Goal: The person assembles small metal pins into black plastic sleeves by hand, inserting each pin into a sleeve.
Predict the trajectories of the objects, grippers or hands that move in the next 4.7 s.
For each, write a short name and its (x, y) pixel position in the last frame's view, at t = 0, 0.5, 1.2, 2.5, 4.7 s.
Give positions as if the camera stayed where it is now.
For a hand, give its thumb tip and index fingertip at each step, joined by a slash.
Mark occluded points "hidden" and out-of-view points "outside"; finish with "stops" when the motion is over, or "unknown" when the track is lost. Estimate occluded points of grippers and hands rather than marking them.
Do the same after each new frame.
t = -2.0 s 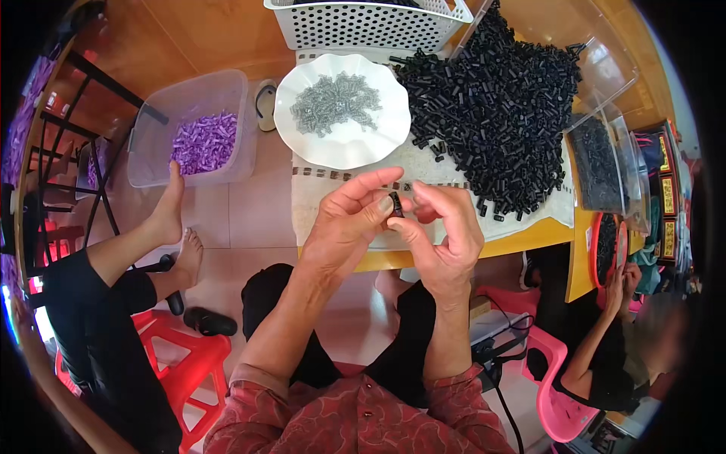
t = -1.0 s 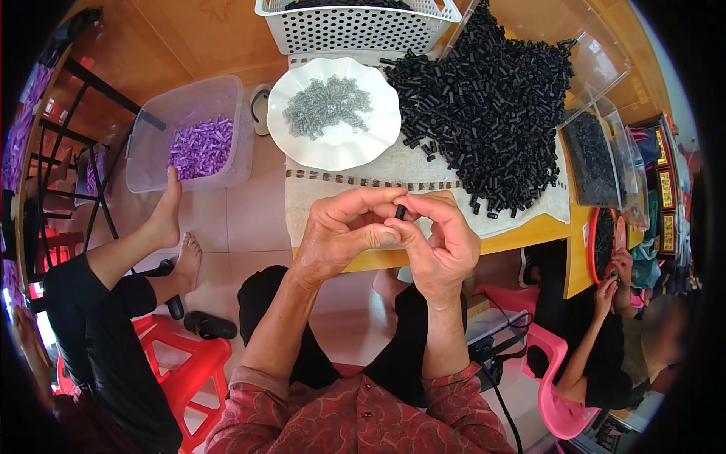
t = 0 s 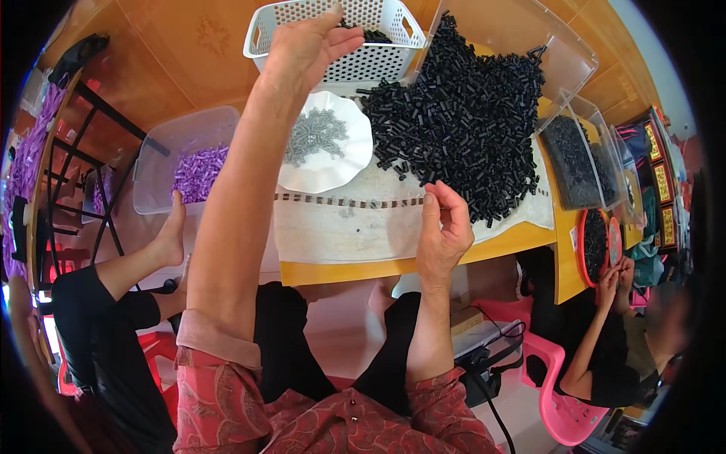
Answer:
left hand: (337, 9)/(348, 16) (361, 193)/(365, 183) (348, 200)/(353, 190) (342, 197)/(357, 191) (346, 204)/(355, 187)
right hand: (431, 198)/(437, 186) (428, 195)/(429, 185) (421, 186)/(417, 174) (383, 209)/(387, 199) (380, 210)/(383, 202)

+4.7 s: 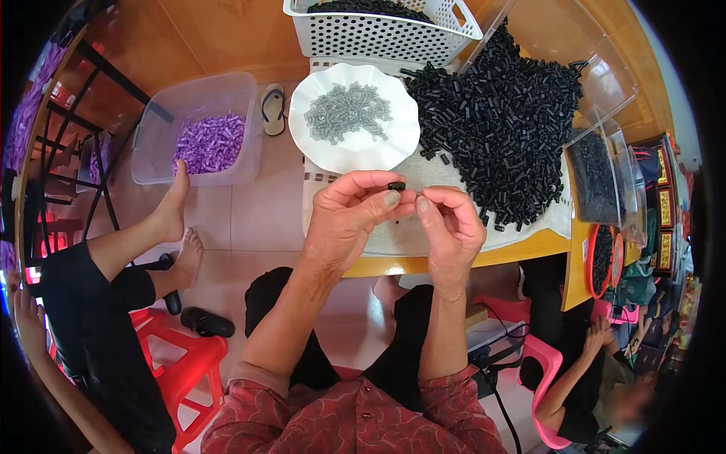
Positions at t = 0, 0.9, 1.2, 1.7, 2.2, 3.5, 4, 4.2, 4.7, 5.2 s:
black plastic sleeve: (396, 186) (397, 191) (402, 194) (406, 200) (400, 193) (398, 191) (401, 193) stops
right hand: (421, 202)/(426, 194) (406, 212)/(416, 204) (408, 212)/(416, 205) (408, 215)/(422, 209) (448, 201)/(455, 192) (432, 207)/(434, 199) (425, 217)/(436, 203) (421, 219)/(431, 206) (415, 220)/(425, 208) (415, 214)/(427, 208)

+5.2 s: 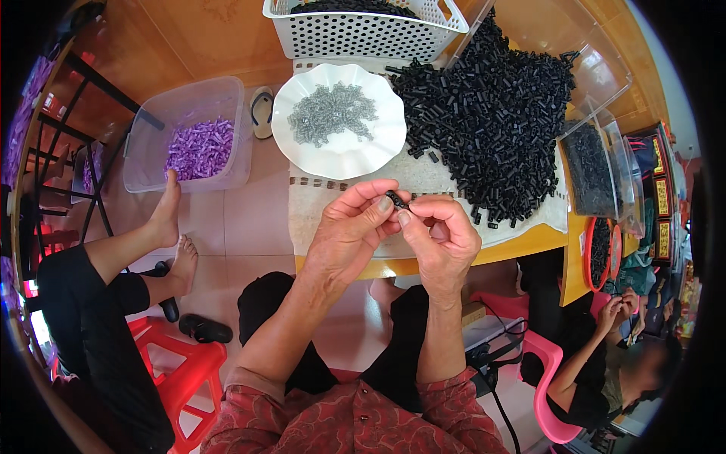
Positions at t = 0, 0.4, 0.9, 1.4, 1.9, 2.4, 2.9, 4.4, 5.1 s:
black plastic sleeve: (392, 197) (393, 198) (396, 203) (399, 211) (403, 217) (409, 220) (406, 217) (402, 201) hidden
black plastic sleeve: (403, 205) (402, 204) (400, 209) (402, 218) (404, 223) (409, 226) (405, 224) (402, 204) hidden
left hand: (383, 203)/(391, 180) (386, 204)/(393, 183) (388, 206)/(397, 187) (391, 211)/(399, 180) (397, 216)/(408, 191) (401, 218)/(410, 196) (398, 220)/(405, 193) (397, 217)/(405, 184) outside
right hand: (403, 215)/(415, 208) (404, 218)/(415, 212) (401, 219)/(414, 213) (395, 228)/(416, 190) (396, 235)/(411, 199) (405, 236)/(414, 204) (402, 234)/(413, 201) (398, 227)/(413, 193) (456, 189)/(463, 176)

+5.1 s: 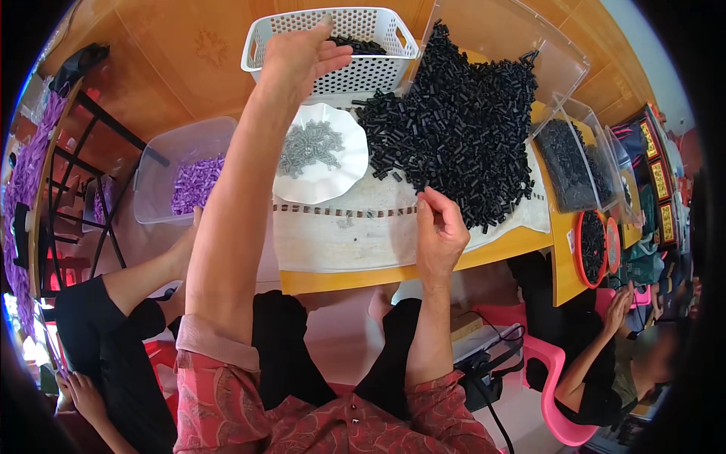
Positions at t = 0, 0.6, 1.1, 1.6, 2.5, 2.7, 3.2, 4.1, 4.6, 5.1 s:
black plastic sleeve: (396, 176) (396, 176) (400, 178) (376, 208) (361, 229) (361, 229) (361, 226) (363, 220) (363, 221) (353, 213)
left hand: (328, 27)/(336, 37) (329, 199)/(337, 193) (314, 214)/(316, 210) (334, 220)/(332, 219) (333, 220)/(331, 222) (331, 220)/(331, 219) (350, 225)/(353, 221) (357, 227)/(360, 217) (360, 228)/(363, 212) (355, 225)/(360, 202)
right hand: (425, 204)/(429, 192) (413, 196)/(414, 190) (410, 188)/(413, 182) (389, 214)/(391, 211) (374, 231)/(375, 225) (373, 229)/(373, 223) (369, 226)/(366, 215) (380, 224)/(379, 216) stops

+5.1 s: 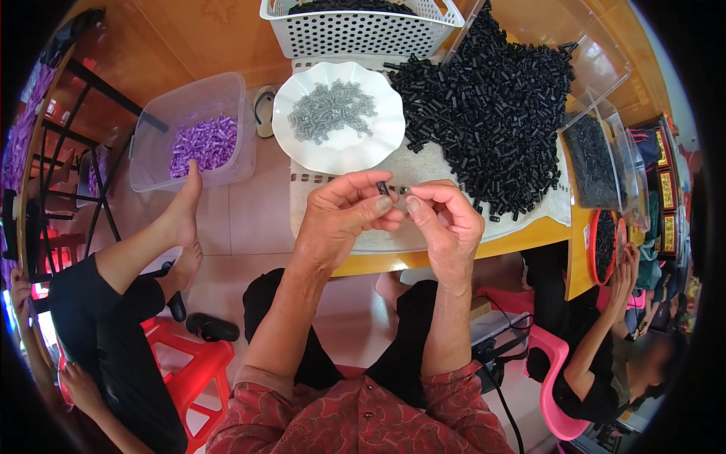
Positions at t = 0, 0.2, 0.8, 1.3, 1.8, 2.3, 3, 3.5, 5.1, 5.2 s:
black plastic sleeve: (382, 188) (377, 188) (385, 189) (387, 194) (380, 186) (383, 188) (390, 197) (332, 169) (378, 185) (380, 187)
left hand: (385, 203)/(390, 176) (378, 199)/(383, 172) (391, 202)/(391, 175) (390, 207)/(393, 183) (369, 188)/(382, 169) (370, 190)/(382, 171) (378, 197)/(389, 182) (320, 173)/(330, 154) (364, 192)/(378, 169) (365, 193)/(379, 170)
right hand: (411, 202)/(414, 192) (408, 203)/(412, 194) (407, 203)/(409, 191) (407, 208)/(408, 198) (405, 204)/(410, 193) (395, 207)/(401, 196) (395, 211)/(401, 201) (414, 196)/(416, 190) (433, 161)/(434, 152) (430, 166)/(430, 156)

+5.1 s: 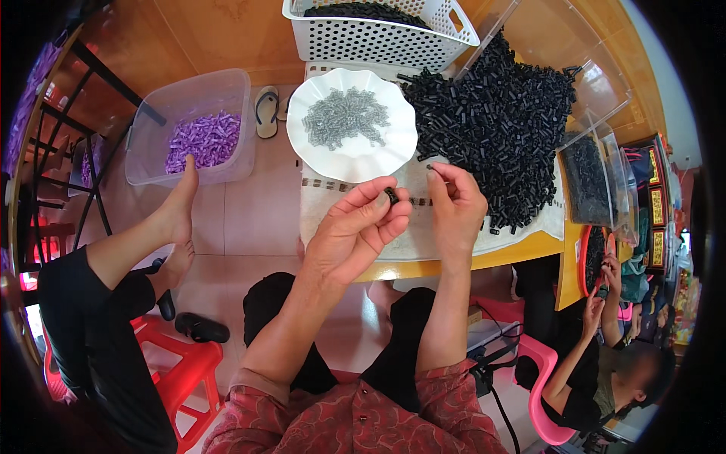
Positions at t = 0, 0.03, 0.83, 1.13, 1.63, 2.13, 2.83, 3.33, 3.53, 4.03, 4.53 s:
black plastic sleeve: (391, 195) (393, 196) (396, 198) (395, 199) (396, 198) (401, 202) (404, 206) stops
black plastic sleeve: (430, 167) (427, 169) (415, 205) (407, 205) (407, 205) (407, 206) (412, 213) (410, 215) stops
left hand: (377, 201)/(391, 180) (379, 202)/(392, 181) (383, 201)/(393, 183) (381, 201)/(392, 182) (381, 202)/(391, 180) (388, 205)/(397, 186) (391, 210)/(401, 189) stops
right hand: (441, 173)/(441, 165) (437, 178)/(438, 169) (417, 215)/(420, 201) (410, 215)/(414, 204) (409, 213)/(412, 206) (412, 213)/(415, 211) (413, 218)/(424, 215) (410, 221)/(422, 219) stops

